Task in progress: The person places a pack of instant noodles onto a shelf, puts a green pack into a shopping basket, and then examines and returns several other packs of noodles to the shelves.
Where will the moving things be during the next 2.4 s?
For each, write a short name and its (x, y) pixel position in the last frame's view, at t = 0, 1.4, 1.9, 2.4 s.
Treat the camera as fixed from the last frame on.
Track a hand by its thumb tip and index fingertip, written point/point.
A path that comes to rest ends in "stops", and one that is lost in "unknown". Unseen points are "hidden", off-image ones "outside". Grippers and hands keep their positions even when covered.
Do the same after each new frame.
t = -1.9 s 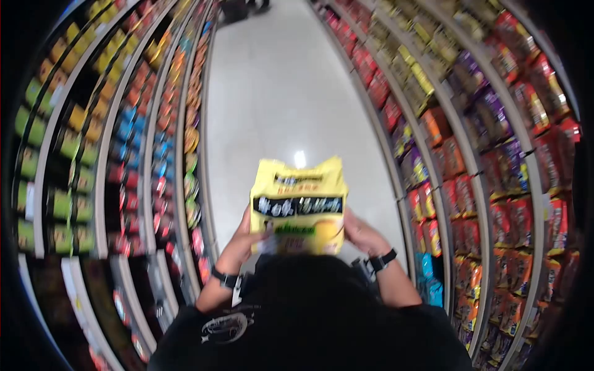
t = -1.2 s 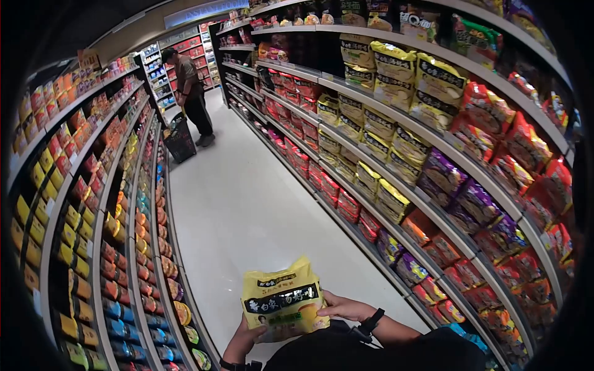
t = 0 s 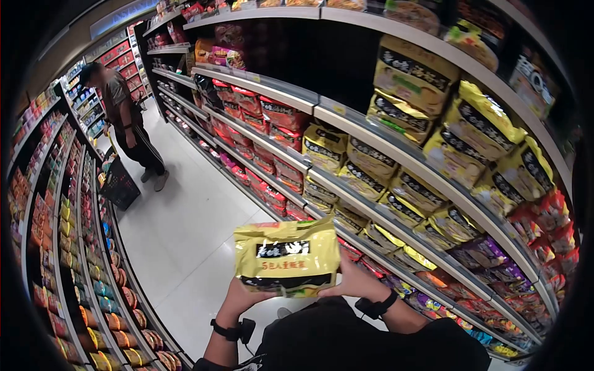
yellow instant noodle multipack: (286, 257) (338, 68) (341, 73) (343, 75)
left hand: (276, 296)/(266, 267) (314, 80)/(311, 66) (311, 85)/(312, 74) (314, 90)/(314, 74)
right hand: (320, 297)/(328, 242) (350, 93)/(361, 84) (327, 120)/(332, 112) (319, 243)/(325, 243)

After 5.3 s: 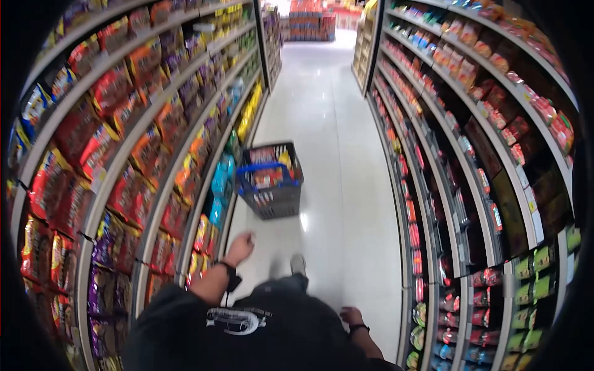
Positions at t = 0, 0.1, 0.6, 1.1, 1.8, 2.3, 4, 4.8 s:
gray shopping basket with blue handle: (272, 180) (272, 180) (258, 144) (257, 131) (261, 145) (255, 132) hidden hidden
left hand: (250, 242)/(253, 237) (257, 215)/(258, 207) (261, 157)/(260, 157) (261, 150)/(258, 150) (255, 149)/(255, 149) (255, 153)/(255, 154) (333, 316)/(331, 315) unknown
right hand: (340, 316)/(339, 311) (347, 311)/(348, 306) (353, 247)/(352, 244) (308, 163)/(308, 164) (290, 151)/(289, 152) (282, 151)/(283, 154) (223, 219)/(227, 220) unknown

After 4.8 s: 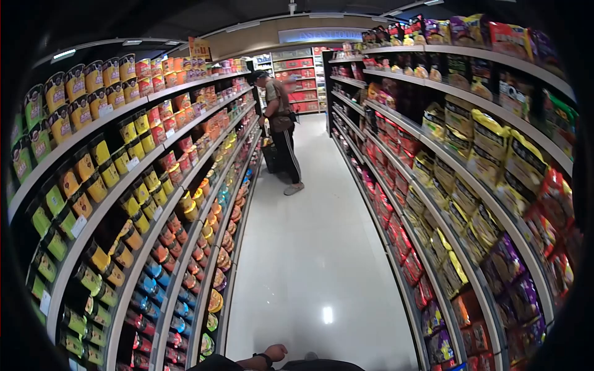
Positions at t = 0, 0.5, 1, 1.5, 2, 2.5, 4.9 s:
gray shopping basket with blue handle: hidden hidden (428, 261) (413, 235) hidden hidden hidden

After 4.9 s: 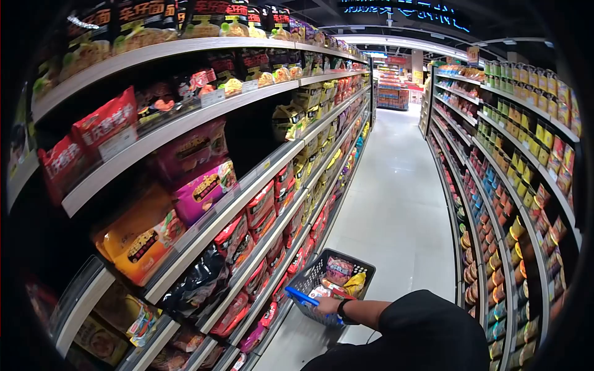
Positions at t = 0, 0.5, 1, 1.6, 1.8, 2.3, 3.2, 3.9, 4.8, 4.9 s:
gray shopping basket with blue handle: hidden hidden (291, 309) outside outside outside outside hidden hidden hidden

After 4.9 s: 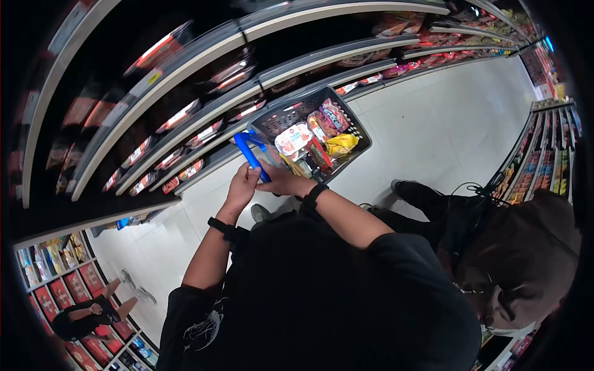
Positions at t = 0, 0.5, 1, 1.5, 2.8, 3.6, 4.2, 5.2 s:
gray shopping basket with blue handle: (309, 137) (269, 175) (258, 175) (261, 168) (246, 162) stops
red rice noodle pouch: (320, 151) (320, 151) (259, 162) (260, 155) (157, 224) (137, 236) (168, 221) (150, 209)
left hand: (257, 171)/(255, 167) (204, 208)/(200, 205) (204, 208)/(200, 206) (205, 207)/(200, 204) (168, 205)/(179, 193) (146, 215)/(157, 200) (159, 217)/(171, 205) (177, 192)/(191, 184)
right hand: (258, 188)/(256, 165) (291, 198)/(292, 196) (287, 186)/(291, 185) (287, 182)/(289, 181) (217, 199)/(225, 177) (162, 267)/(155, 248) (123, 336)/(133, 335) (202, 231)/(217, 182)

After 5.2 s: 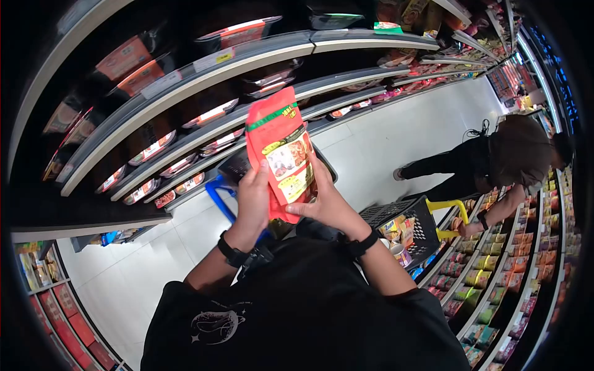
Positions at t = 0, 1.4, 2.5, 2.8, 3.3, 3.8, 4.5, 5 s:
red rice noodle pouch: (279, 155) (407, 145) (443, 98) (455, 81) (443, 49) (443, 38) outside outside
left hand: (264, 163)/(277, 158) (407, 165)/(395, 149) (442, 108)/(431, 96) (456, 92)/(445, 79) (418, 42)/(412, 37) (416, 34)/(413, 28) (393, 40)/(389, 26) (393, 40)/(389, 26)
right hand: (289, 209)/(311, 155) (428, 152)/(421, 150) (450, 118)/(439, 106) (461, 100)/(453, 88) (453, 67)/(443, 59) (459, 58)/(450, 46) outside outside

